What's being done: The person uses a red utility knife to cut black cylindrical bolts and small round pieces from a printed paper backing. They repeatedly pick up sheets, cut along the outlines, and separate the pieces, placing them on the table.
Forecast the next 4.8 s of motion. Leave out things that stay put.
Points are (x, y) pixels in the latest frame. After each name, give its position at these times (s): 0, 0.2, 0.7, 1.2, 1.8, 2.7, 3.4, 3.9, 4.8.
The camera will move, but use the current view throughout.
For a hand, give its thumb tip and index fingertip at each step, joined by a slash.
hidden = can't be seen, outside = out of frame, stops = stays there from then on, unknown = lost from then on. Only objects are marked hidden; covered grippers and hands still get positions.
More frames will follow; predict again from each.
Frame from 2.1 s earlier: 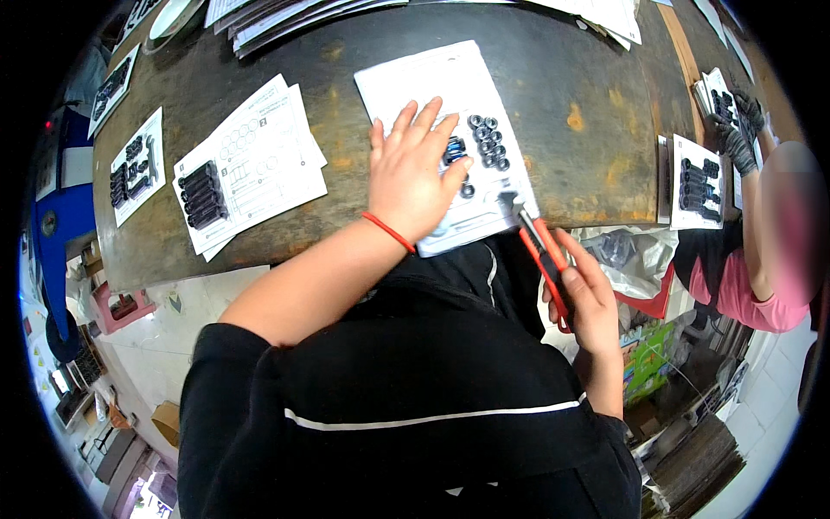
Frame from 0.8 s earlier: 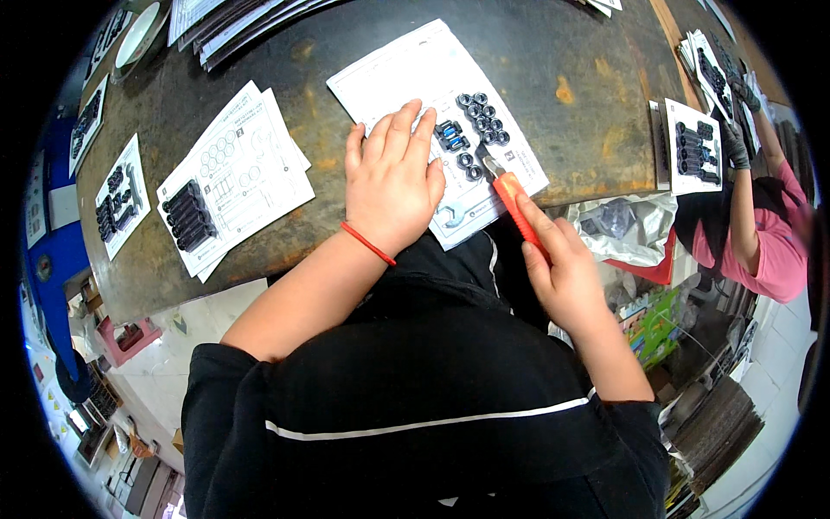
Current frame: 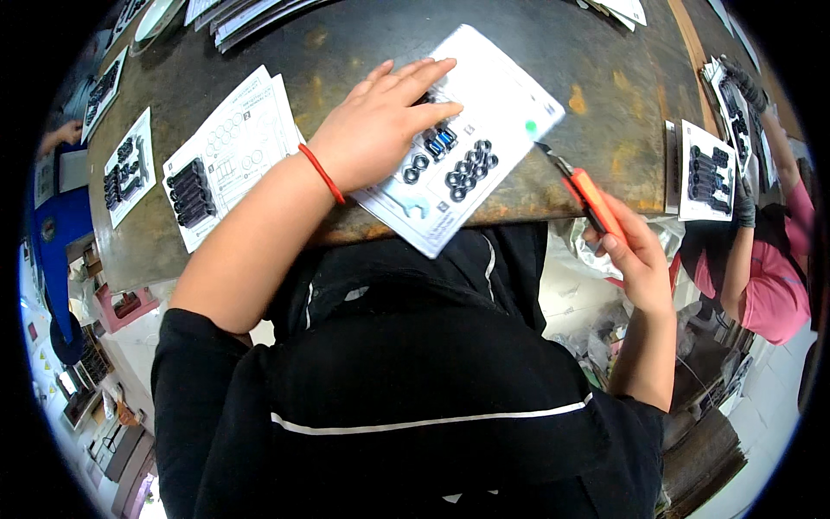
red utility knife: (590, 204) (562, 196) (544, 193) (546, 219) (537, 226) (556, 240) (583, 109) stops
cluster of black nuts in film: (471, 170) (465, 175) (462, 180) (462, 180) (462, 180) (462, 180) (476, 163) (489, 160) (473, 159)
left hand: (416, 122)/(453, 99) (449, 145)/(461, 105) stops
right hand: (602, 237)/(598, 194) (587, 211)/(570, 177) (574, 209)/(553, 176) (572, 238)/(555, 205) (558, 250)/(546, 213) (578, 261)/(567, 224) (504, 168)/(517, 156) (511, 155)/(513, 156) (492, 198)/(494, 185)

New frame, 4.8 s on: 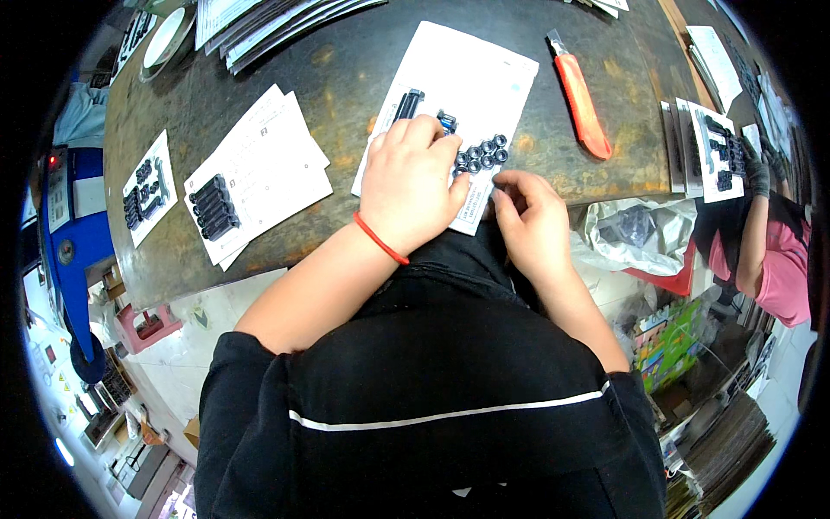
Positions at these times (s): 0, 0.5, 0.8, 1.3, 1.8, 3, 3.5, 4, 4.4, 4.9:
white printed backing card with green dot: (447, 122) (447, 122) (445, 123) (443, 125) (443, 124) (419, 106) stops
cluster of black nuts in film: (480, 156) (482, 136) (487, 141) (492, 138) (504, 127) (263, 143) (260, 145) (259, 146) (256, 151) (256, 153)
left hand: (468, 176)/(460, 143) (452, 176)/(465, 157) (447, 178)/(471, 160) (431, 192)/(444, 171) (432, 189)/(442, 174) (365, 254)/(362, 235) (366, 255)/(365, 236) (224, 186)/(220, 172) (234, 169)/(233, 159) (235, 164)/(235, 158)
right hand: (502, 192)/(504, 180) (483, 167)/(501, 136) (480, 168)/(504, 130) (483, 151)/(505, 129) (498, 143)/(510, 132) (274, 156)/(258, 134) (271, 155)/(254, 134) (255, 164)/(240, 141) stops

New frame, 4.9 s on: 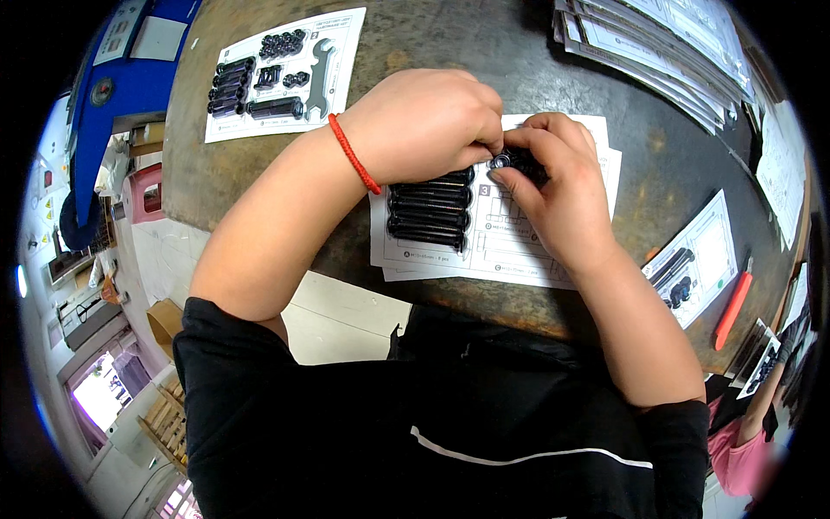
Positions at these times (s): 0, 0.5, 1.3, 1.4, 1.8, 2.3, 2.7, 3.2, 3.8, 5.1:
red utility knife: (735, 305) (735, 305) (735, 305) (735, 305) (737, 283) (675, 340) (670, 336) (685, 357) (662, 343) (718, 343)
white printed backing card with green dot: (689, 262) (689, 262) (689, 262) (689, 262) (686, 289) (676, 269) (667, 259) (685, 284) (672, 268) (670, 269)
short black and blue screws in film: (683, 285) (683, 285) (683, 285) (683, 285) (683, 285) (674, 275) (667, 268) (692, 299) (686, 294) (686, 294)
pair of black nuts in film: (676, 298) (676, 298) (676, 298) (676, 298) (676, 298) (664, 308) (649, 294) (683, 321) stops
left hand: (480, 151)/(483, 142) (436, 90)/(432, 83) (354, 321)/(354, 317) (387, 338)/(398, 325) (608, 339)/(635, 322) (622, 334)/(666, 286) (611, 329)/(657, 264) (649, 351)/(672, 301) (649, 298)/(674, 258) (654, 304)/(677, 263)
right hand: (504, 176)/(509, 142) (506, 179)/(511, 142) (733, 239)/(743, 224) (738, 274)/(749, 264) (720, 297)/(742, 288) (679, 351)/(690, 316) (671, 350)/(678, 314) (680, 377)/(693, 342) (647, 369)/(672, 337) (727, 367)/(722, 336)

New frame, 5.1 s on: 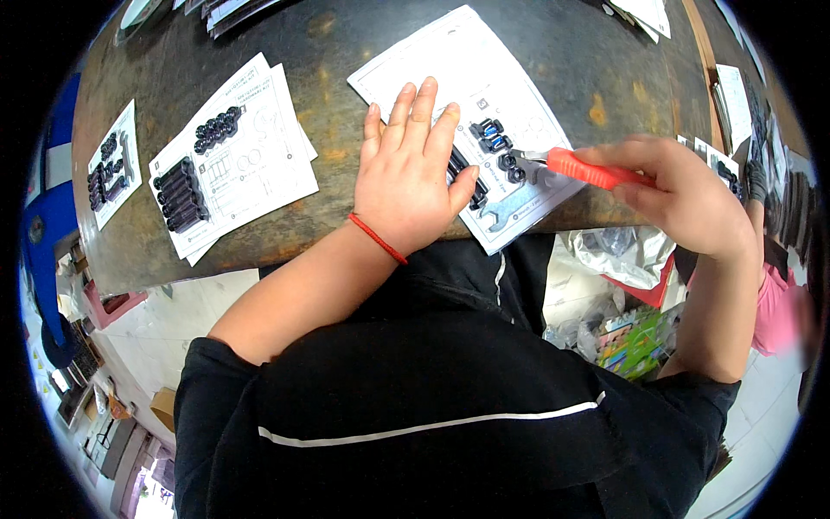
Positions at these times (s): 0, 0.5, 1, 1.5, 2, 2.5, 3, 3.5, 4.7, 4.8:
red utility knife: (590, 170) (579, 163) (571, 159) (594, 110) stops
white printed backing card with green dot: (467, 123) (479, 140) (478, 139) (481, 136) (476, 138) (476, 136) (451, 145) stops
short black and blue screws in film: (490, 135) (476, 155) (475, 155) (475, 155) (486, 151) (507, 133) (432, 187) (335, 174) (217, 166) (217, 166)
pair of black nuts in film: (511, 167) (465, 194) stops
left hand: (463, 170)/(456, 108) (437, 147)/(487, 98) (439, 143)/(485, 95) (450, 195)/(452, 113) (466, 198)/(458, 121) (467, 197)/(464, 117) (436, 182)/(456, 178) (346, 180)/(372, 178) (335, 266)/(323, 252) (339, 262)/(328, 251)
right hand: (629, 197)/(593, 160) (614, 165)/(581, 141) (606, 160)/(571, 145) (526, 179)/(520, 125) (501, 165)/(474, 136) (509, 146)/(509, 118) (454, 198)/(431, 160) (378, 190)/(358, 144) (344, 103)/(334, 68) (429, 83)/(428, 51)

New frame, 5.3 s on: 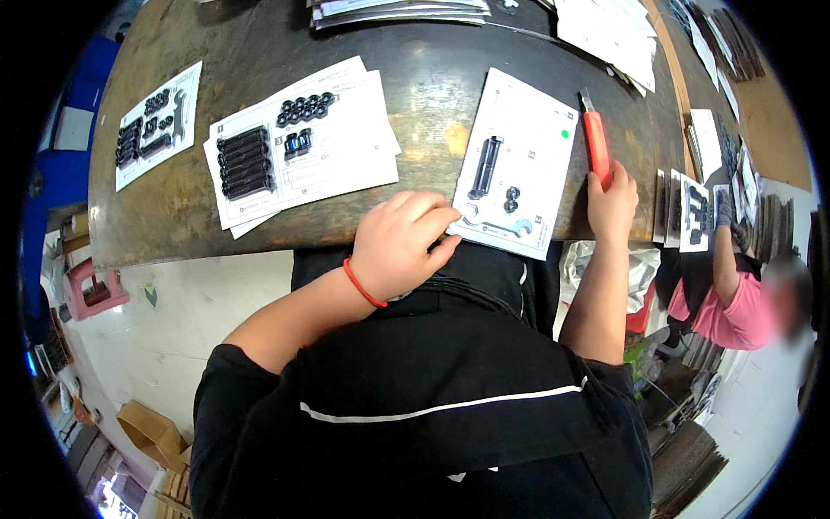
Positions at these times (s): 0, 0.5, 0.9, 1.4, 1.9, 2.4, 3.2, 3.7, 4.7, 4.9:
red utility knife: (597, 143) (596, 154) (552, 240) (552, 244) (540, 242) (527, 245) (568, 241) (587, 217) (587, 155) (588, 153)
pair of black nuts in film: (511, 200) (507, 193) (503, 194) (503, 194) (522, 183) stops
left hand: (449, 240)/(450, 219) (468, 248)/(471, 205) (485, 251)/(491, 165) (486, 246)/(491, 165) (506, 218)/(501, 151) (496, 219)/(503, 159) (493, 218)/(503, 162) (486, 223)/(503, 166) (488, 222)/(507, 162) (491, 220)/(509, 161)
right hand: (593, 174)/(614, 162) (596, 184)/(601, 168) (572, 259)/(564, 229) (572, 264)/(561, 234) (556, 281)/(557, 244) (530, 288)/(537, 243) (588, 269)/(570, 227) (628, 233)/(601, 206) (596, 183)/(604, 152) (515, 203)/(535, 180)

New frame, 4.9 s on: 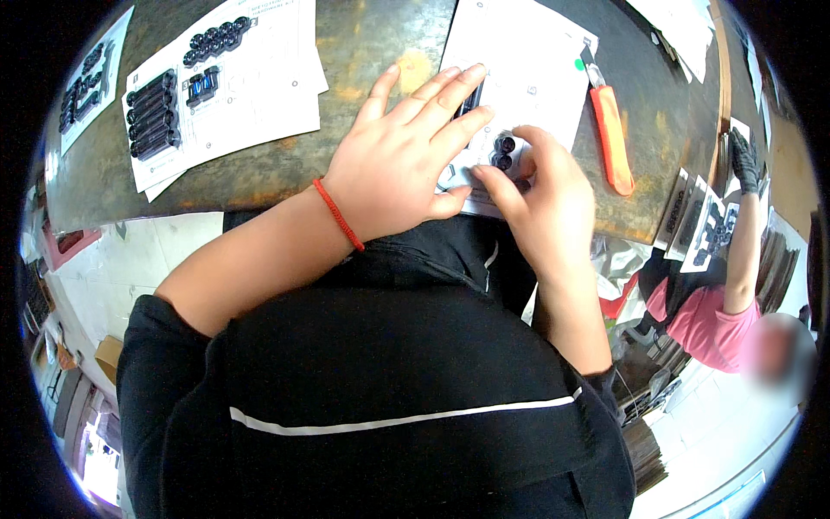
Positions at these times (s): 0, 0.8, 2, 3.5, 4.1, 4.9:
red utility knife: (608, 127) (608, 127) (608, 127) (625, 126) (542, 242) (551, 259)
white printed backing card with green dot: (508, 108) (510, 101) (496, 71) (496, 71) (504, 107) (496, 105)
pair of black nuts in film: (503, 153) (538, 171) (279, 123) (240, 80) stops
left hand: (455, 186)/(493, 112) (465, 187)/(494, 114) (327, 150)/(348, 166) (434, 263)/(469, 240) (417, 122)/(432, 78) (466, 97)/(486, 47)
right hand: (493, 168)/(527, 143) (525, 176)/(535, 160) (330, 129)/(316, 102) (616, 148)/(633, 141) (534, 265)/(561, 228) (548, 296)/(567, 252)

